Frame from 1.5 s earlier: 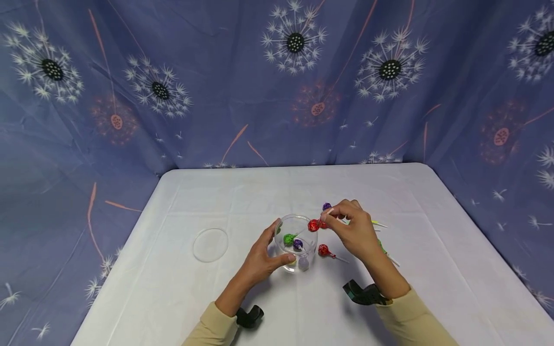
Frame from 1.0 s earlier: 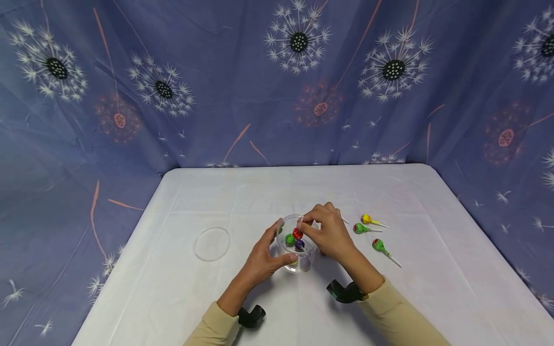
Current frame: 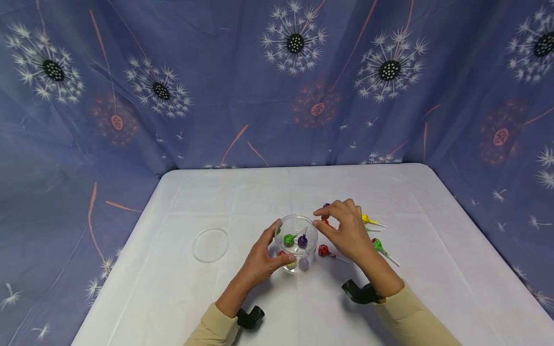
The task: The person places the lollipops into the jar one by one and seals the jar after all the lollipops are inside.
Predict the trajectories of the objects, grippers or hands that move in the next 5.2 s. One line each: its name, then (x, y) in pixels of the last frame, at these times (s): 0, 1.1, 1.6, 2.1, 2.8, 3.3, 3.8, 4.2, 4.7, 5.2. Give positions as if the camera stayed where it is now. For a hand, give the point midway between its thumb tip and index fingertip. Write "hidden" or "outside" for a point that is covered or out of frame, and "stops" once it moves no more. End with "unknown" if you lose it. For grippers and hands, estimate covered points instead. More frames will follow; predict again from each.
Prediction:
green lollipop: (379, 246) (379, 246) (379, 246) (379, 245) (378, 245) (373, 231) (349, 223) (331, 218) (305, 226) (297, 238)
right hand: (319, 221) (394, 235) (397, 251) (395, 257) (396, 257) (391, 242) (372, 228) (350, 217) (320, 221) (303, 231)

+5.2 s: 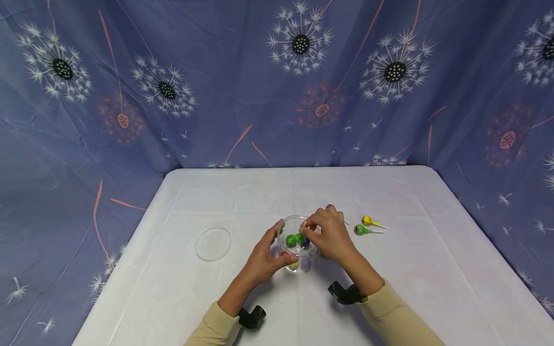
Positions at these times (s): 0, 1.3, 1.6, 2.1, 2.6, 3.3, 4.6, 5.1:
green lollipop: (299, 238) (300, 250) stops
green lollipop: (361, 230) (361, 230) (361, 230) (361, 230) (362, 229) (362, 230) (332, 219) (312, 228)
right hand: (306, 231) (361, 210) (372, 213) (379, 226) (379, 231) (381, 234) (351, 215) (323, 220)

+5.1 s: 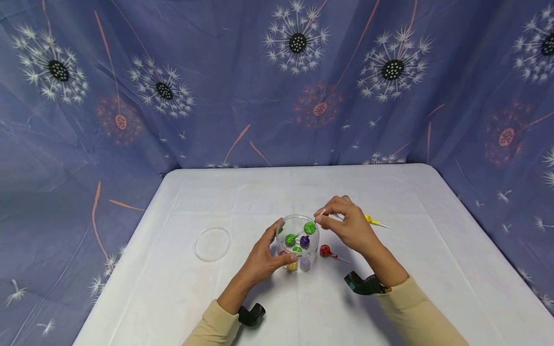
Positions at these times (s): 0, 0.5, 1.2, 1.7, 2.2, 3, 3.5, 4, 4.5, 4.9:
green lollipop: (310, 228) (299, 235) (289, 243) stops
right hand: (321, 219) (303, 229) (297, 232) (312, 216) (351, 203) (386, 215) (386, 223) (387, 226) (389, 221) (380, 216)

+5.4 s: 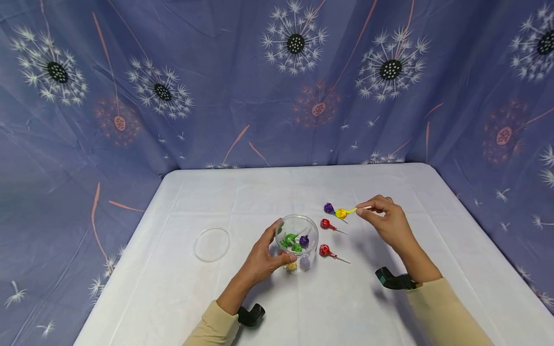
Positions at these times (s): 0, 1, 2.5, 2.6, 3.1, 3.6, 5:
yellow lollipop: (342, 213) (301, 232) hidden hidden hidden hidden hidden
right hand: (362, 209) (314, 224) (325, 222) (330, 222) (345, 233) (345, 249) (344, 259)

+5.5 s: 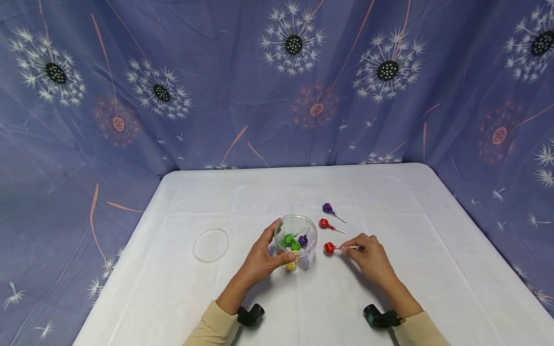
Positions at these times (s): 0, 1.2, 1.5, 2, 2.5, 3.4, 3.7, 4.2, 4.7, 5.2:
red lollipop: (330, 248) (313, 223) (305, 227) (300, 238) (306, 247) stops
right hand: (348, 250) (326, 215) (315, 221) (306, 232) (306, 231) (340, 218) (340, 223) (341, 229) stops

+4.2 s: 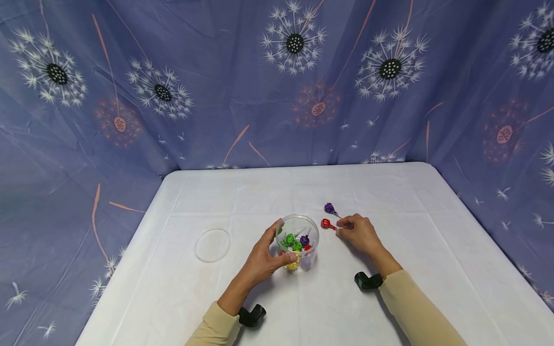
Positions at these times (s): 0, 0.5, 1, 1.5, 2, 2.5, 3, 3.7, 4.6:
red lollipop: (326, 224) (326, 223) (327, 224) (331, 227) (328, 219) (316, 216) (303, 230) (303, 241) (302, 248)
right hand: (343, 229) (344, 230) (345, 229) (347, 223) (344, 212) (330, 207) (311, 221) (308, 232) (343, 199)

